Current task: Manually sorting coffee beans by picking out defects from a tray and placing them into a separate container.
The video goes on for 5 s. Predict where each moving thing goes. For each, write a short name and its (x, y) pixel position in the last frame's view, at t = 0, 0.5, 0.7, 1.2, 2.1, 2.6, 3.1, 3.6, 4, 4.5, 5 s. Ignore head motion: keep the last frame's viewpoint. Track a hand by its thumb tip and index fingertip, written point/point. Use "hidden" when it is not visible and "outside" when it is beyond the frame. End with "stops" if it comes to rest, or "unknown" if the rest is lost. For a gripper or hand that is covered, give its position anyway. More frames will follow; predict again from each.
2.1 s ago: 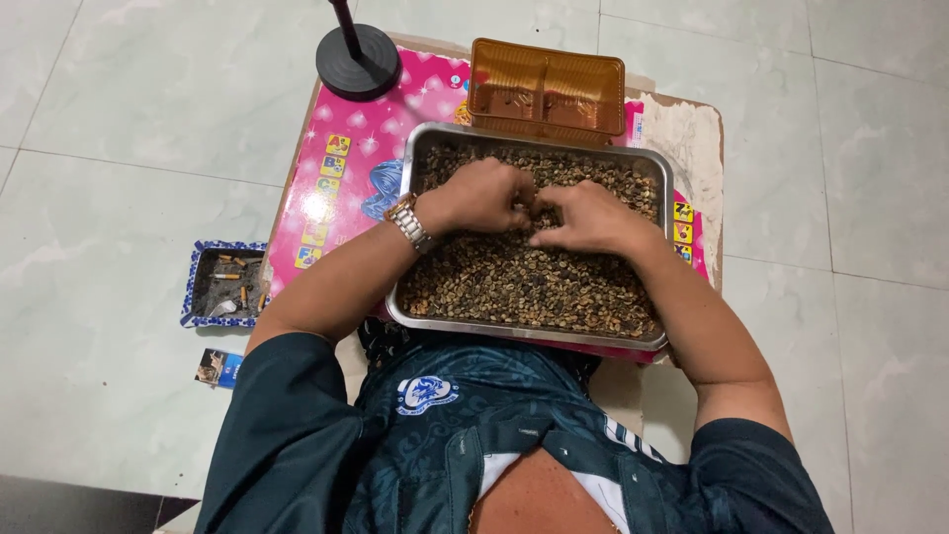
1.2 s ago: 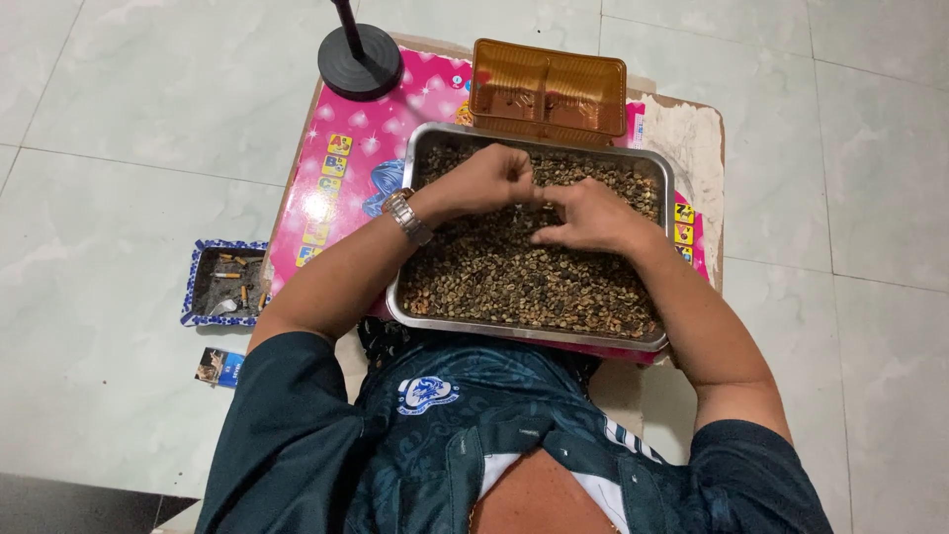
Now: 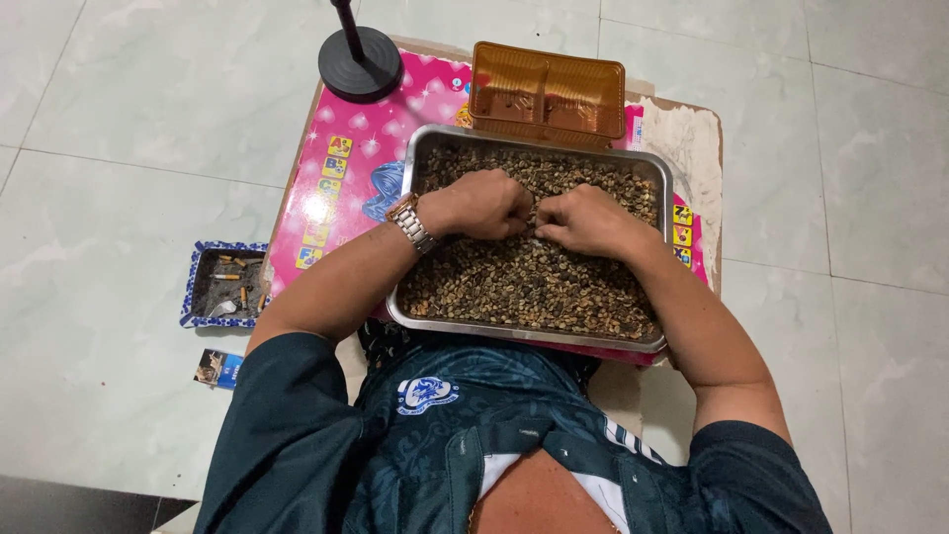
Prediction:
left hand: (519, 223)/(513, 224) (529, 201)/(523, 197) (520, 234)/(519, 225) (524, 194)/(520, 193) (532, 175)/(511, 189) (513, 226)/(507, 224) (536, 187)/(527, 194) (522, 218)/(520, 207) (514, 224)/(514, 219) (524, 206)/(525, 207) (585, 63)/(569, 82)
right hand: (546, 234)/(548, 231) (548, 232)/(546, 231) (548, 203)/(554, 206) (543, 248)/(539, 225) (541, 217)/(557, 215) (545, 233)/(552, 230) (546, 236)/(550, 234) (547, 239)/(548, 233) (544, 221)/(550, 221) (544, 217)/(545, 222) (545, 223)/(541, 218)

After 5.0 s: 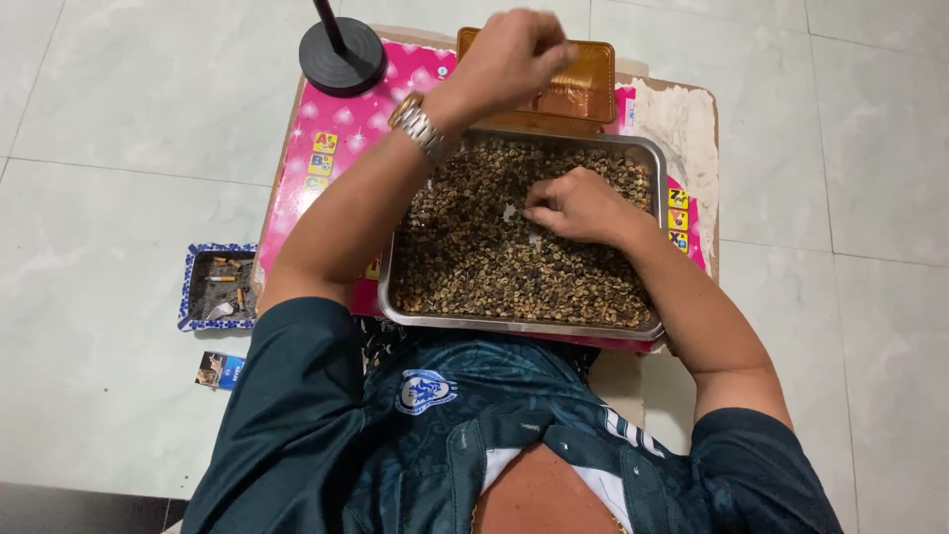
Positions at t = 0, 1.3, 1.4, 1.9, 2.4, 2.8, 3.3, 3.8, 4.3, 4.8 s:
left hand: (571, 49)/(556, 69) (500, 180)/(510, 160) (502, 210)/(503, 173) (521, 193)/(515, 186) (515, 175)/(519, 181) (514, 212)/(512, 200) (529, 173)/(518, 178) (519, 179)/(517, 181) (526, 193)/(519, 189) (509, 211)/(509, 203)
right hand: (536, 215)/(533, 210) (546, 224)/(558, 180) (545, 241)/(553, 186) (540, 191)/(535, 189) (544, 187)/(537, 186) (537, 217)/(534, 188) (541, 191)/(541, 188) (544, 196)/(539, 189) (536, 199)/(535, 197) (531, 220)/(536, 195)

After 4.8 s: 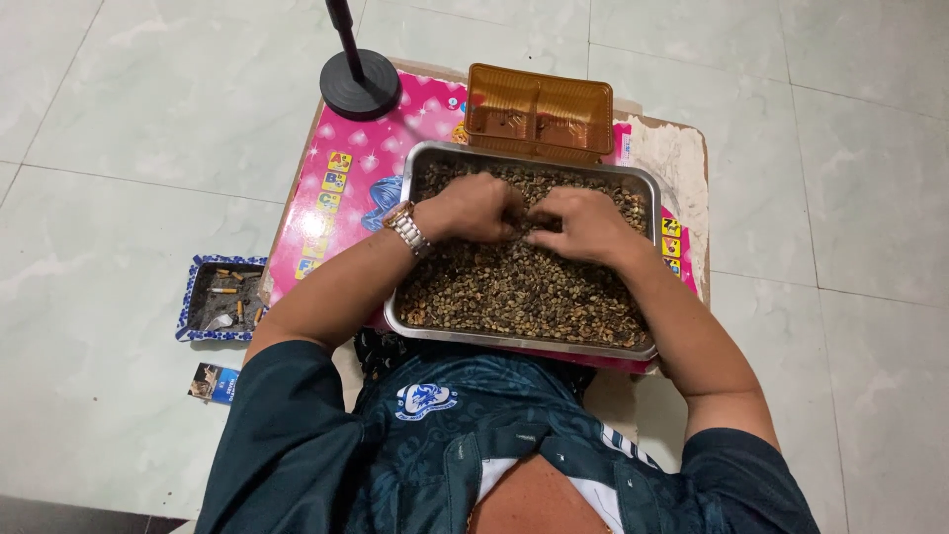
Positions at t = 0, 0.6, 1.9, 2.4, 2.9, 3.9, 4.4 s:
left hand: (509, 231)/(509, 223) (522, 188)/(515, 202) (522, 221)/(518, 213) (532, 206)/(518, 205) (532, 183)/(517, 200) (533, 202)/(525, 212) (513, 249)/(518, 240)
right hand: (531, 239)/(535, 216) (539, 212)/(548, 220) (562, 199)/(555, 211) (559, 215)/(545, 217) (538, 233)/(536, 229) (540, 227)/(544, 230) (541, 227)/(536, 211)

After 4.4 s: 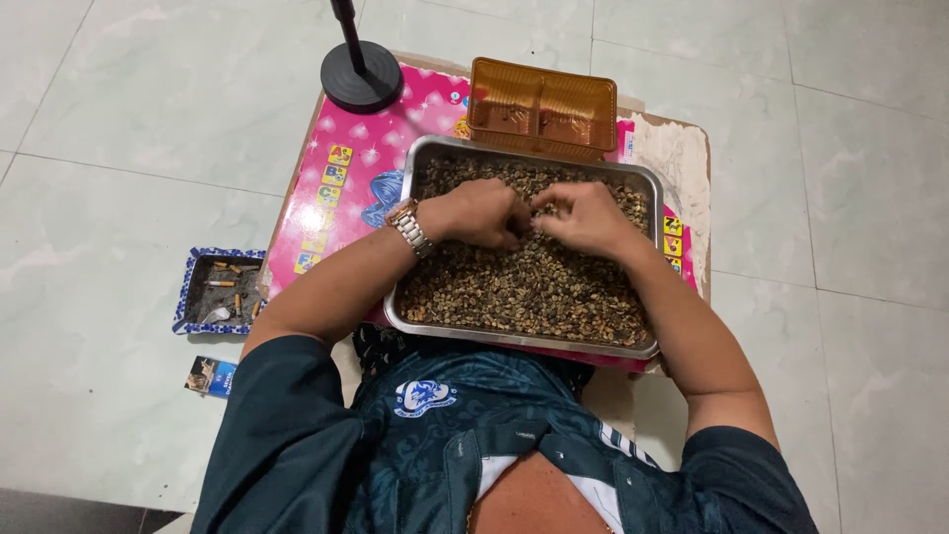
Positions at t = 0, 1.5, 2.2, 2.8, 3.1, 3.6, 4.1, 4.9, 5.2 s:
left hand: (515, 246)/(520, 237) (516, 247)/(518, 241) (524, 205)/(510, 207) (537, 208)/(532, 208) (533, 187)/(515, 199) (520, 233)/(511, 220) (527, 197)/(524, 209) (515, 235)/(513, 228) (515, 239)/(514, 235)
right hand: (543, 223)/(539, 208) (538, 243)/(539, 242) (554, 196)/(555, 204) (540, 243)/(541, 236) (545, 221)/(547, 225) (554, 187)/(565, 205) (540, 231)/(541, 229) (537, 242)/(539, 238) (547, 202)/(551, 208)

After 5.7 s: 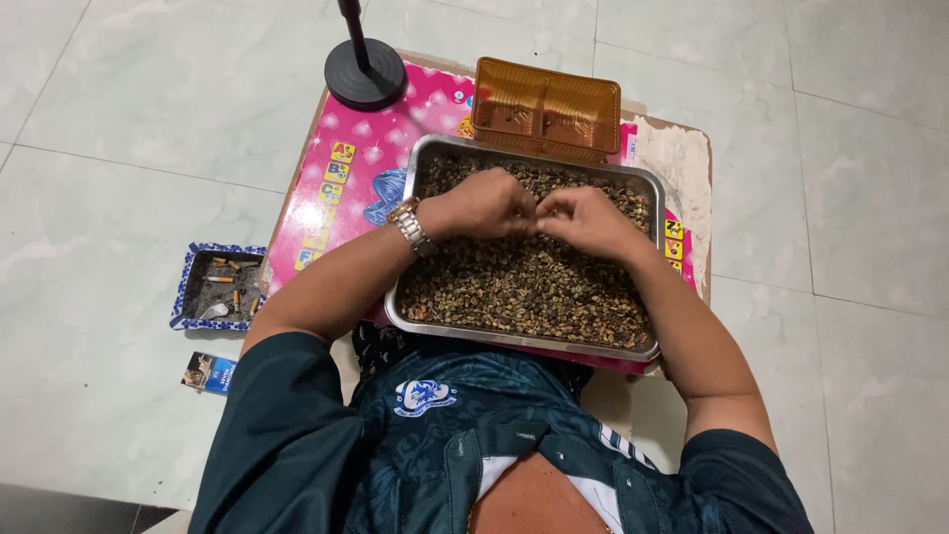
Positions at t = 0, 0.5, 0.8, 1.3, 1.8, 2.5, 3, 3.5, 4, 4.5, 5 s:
left hand: (535, 228)/(528, 227) (522, 222)/(518, 220) (519, 233)/(513, 235) (532, 207)/(515, 217) (517, 237)/(511, 238) (527, 227)/(526, 225) (514, 238)/(509, 239) (531, 179)/(517, 191) (542, 219)/(516, 222) (556, 170)/(525, 179) (575, 38)/(554, 69)
right hand: (540, 229)/(539, 223) (539, 237)/(543, 234) (567, 195)/(566, 193) (541, 255)/(541, 249) (567, 205)/(554, 203) (544, 243)/(543, 240) (553, 208)/(551, 216) (540, 252)/(536, 248) (561, 199)/(567, 217) (536, 229)/(557, 245) (533, 244)/(551, 248)

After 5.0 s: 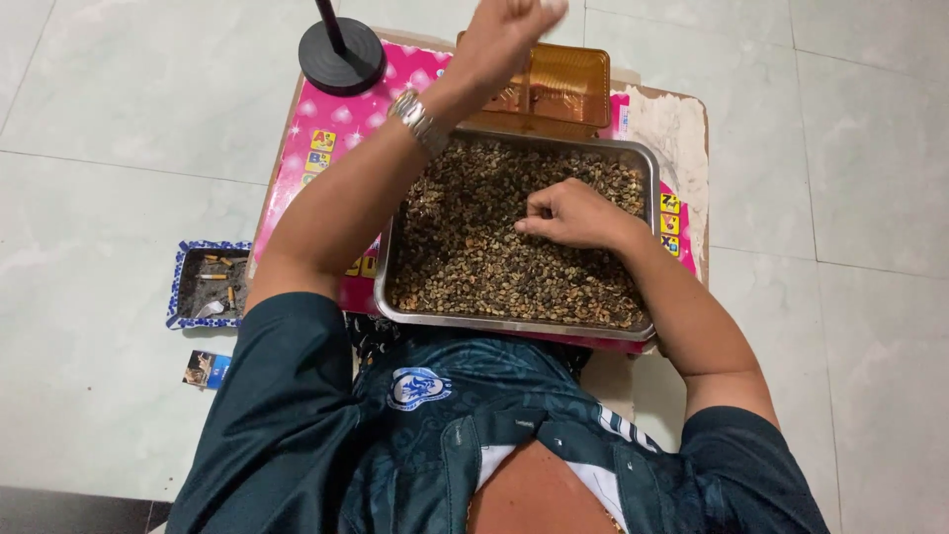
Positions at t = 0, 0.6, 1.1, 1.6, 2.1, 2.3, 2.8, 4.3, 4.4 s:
left hand: (560, 8)/(539, 43) (493, 288)/(507, 226) (512, 196)/(513, 203) (508, 213)/(510, 202) (517, 189)/(506, 185) (507, 207)/(505, 201) (519, 161)/(513, 173) (499, 204)/(500, 205) (506, 207)/(505, 206)
right hand: (524, 230)/(544, 234) (535, 276)/(533, 218) (545, 195)/(531, 180) (532, 217)/(533, 205) (525, 211)/(532, 193) (532, 214)/(537, 209) (541, 183)/(547, 184) (546, 186)/(537, 177) (545, 188)/(537, 178)

